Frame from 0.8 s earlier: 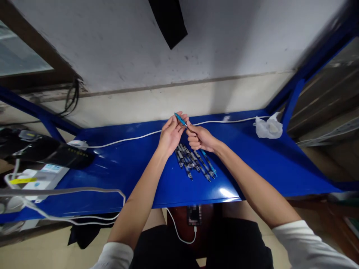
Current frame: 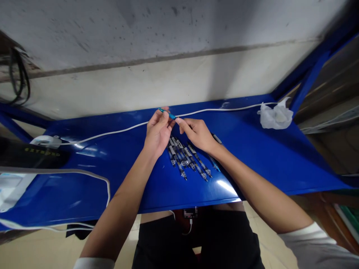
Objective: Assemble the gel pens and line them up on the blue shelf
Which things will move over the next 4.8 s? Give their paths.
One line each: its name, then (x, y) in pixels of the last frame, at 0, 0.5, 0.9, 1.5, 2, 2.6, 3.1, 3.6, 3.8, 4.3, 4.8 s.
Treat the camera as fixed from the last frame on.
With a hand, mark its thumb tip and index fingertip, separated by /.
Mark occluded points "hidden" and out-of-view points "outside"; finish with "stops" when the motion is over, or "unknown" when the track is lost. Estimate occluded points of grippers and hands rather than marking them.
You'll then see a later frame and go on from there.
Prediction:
light blue gel pen: (175, 119) (177, 117) (174, 118) (171, 121) (166, 115) stops
left hand: (168, 111)/(167, 110) (173, 114)/(172, 112) (172, 114)/(168, 117) (167, 111)/(161, 124) (141, 103)/(155, 110) (143, 103)/(158, 111) stops
right hand: (177, 119)/(183, 135) (180, 121)/(179, 127) (179, 125)/(178, 124) (179, 127)/(180, 126) (182, 121)/(180, 120) stops

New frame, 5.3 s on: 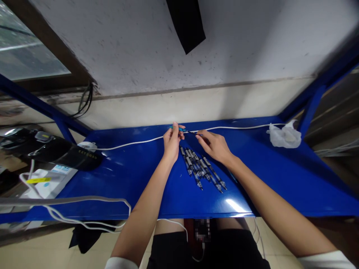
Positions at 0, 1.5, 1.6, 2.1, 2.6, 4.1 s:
light blue gel pen: (187, 132) (195, 134) stops
left hand: (176, 122)/(184, 128) (198, 133)/(196, 132) stops

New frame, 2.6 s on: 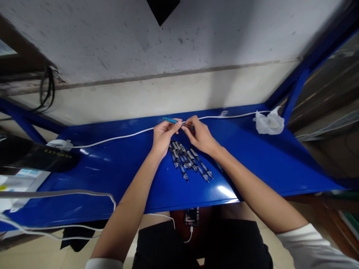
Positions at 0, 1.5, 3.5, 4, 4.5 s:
light blue gel pen: (180, 123) (179, 123) (182, 126) (187, 129) (184, 127)
left hand: (182, 123)/(181, 121) (180, 122)/(180, 120) (185, 128)/(190, 120) (193, 131)/(193, 124) (184, 125)/(184, 133)

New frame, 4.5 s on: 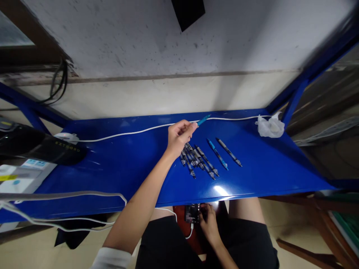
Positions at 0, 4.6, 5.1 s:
light blue gel pen: (196, 126) (181, 110) (196, 120)
left hand: (197, 123)/(195, 132) (187, 118)/(179, 106) (196, 121)/(199, 120)

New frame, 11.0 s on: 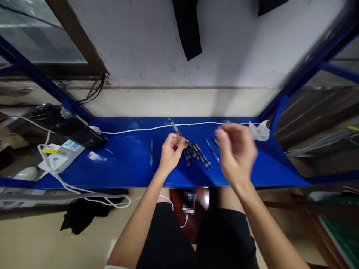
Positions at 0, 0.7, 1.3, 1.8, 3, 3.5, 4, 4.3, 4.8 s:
black and grey gel pen: (178, 132) (189, 117) (185, 123) (186, 123) (186, 121) (186, 122) (179, 120) stops
left hand: (185, 140)/(182, 142) (186, 112)/(189, 111) (185, 117)/(183, 118) (187, 119)/(185, 116) (186, 118)/(183, 121) (186, 118)/(182, 122) (173, 113)/(172, 114) (171, 112)/(169, 112) (174, 113)/(173, 113)

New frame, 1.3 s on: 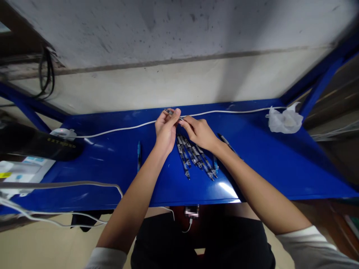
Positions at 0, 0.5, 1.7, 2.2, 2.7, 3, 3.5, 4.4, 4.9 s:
black and grey gel pen: (179, 118) (182, 117) (181, 115) (181, 116) (171, 114) (170, 112) (173, 112) (181, 115) (175, 114)
left hand: (178, 109)/(177, 111) (181, 112)/(180, 107) (180, 111)/(177, 114) (180, 111)/(175, 116) (158, 104)/(160, 105) (155, 104)/(156, 103) (160, 105)/(161, 103) (178, 112)/(173, 105) (170, 110)/(164, 103)
right hand: (180, 122)/(181, 128) (184, 122)/(182, 125) (185, 122)/(184, 124) (184, 123)/(184, 125) (183, 122)/(180, 121) (184, 121)/(180, 120) (184, 120)/(180, 121) (183, 121)/(185, 118) (184, 121)/(187, 121)

